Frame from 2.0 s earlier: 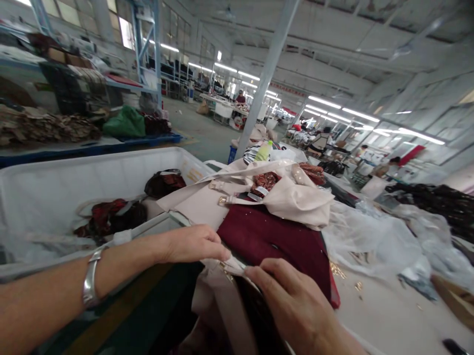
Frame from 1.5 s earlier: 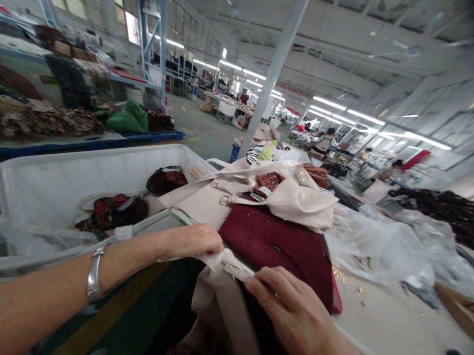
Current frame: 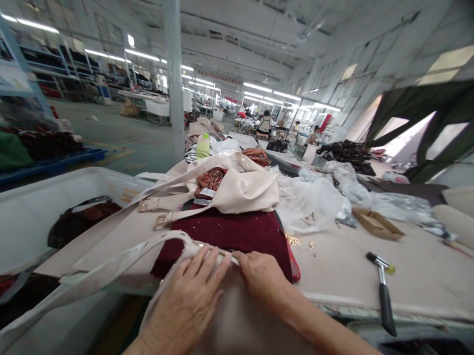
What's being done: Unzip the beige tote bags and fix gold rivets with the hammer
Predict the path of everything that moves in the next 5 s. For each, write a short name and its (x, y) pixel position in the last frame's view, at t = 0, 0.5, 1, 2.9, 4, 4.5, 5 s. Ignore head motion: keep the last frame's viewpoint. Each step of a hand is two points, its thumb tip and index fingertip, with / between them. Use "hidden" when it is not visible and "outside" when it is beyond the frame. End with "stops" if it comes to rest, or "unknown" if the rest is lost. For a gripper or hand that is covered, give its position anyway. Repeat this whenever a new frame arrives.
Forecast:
beige tote bag: (226, 320) (240, 299) (246, 306) hidden hidden hidden hidden
black-handled hammer with yellow tip: (384, 289) (384, 289) (396, 283) hidden hidden (351, 246) (351, 246)
beige zipper pull tab: (233, 259) (255, 273) (255, 273) hidden hidden hidden hidden
left hand: (218, 284)/(230, 260) (217, 281)/(236, 262) (214, 281)/(238, 266) unknown
right hand: (244, 269)/(233, 259) (327, 268)/(329, 257) (403, 308)/(392, 297) unknown

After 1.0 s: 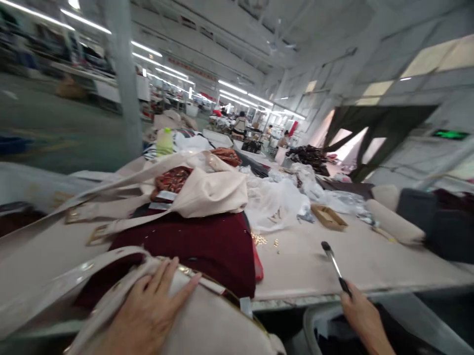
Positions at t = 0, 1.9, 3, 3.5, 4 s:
black-handled hammer with yellow tip: (337, 269) hidden hidden (304, 243) (304, 243)

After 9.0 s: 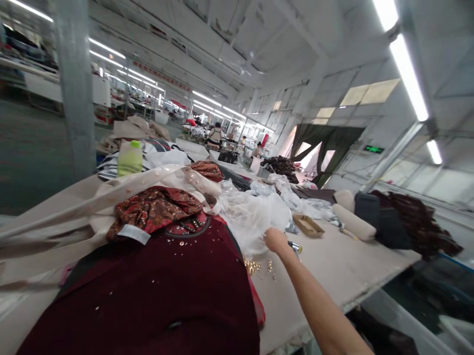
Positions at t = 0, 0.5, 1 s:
beige zipper pull tab: hidden (270, 235) outside

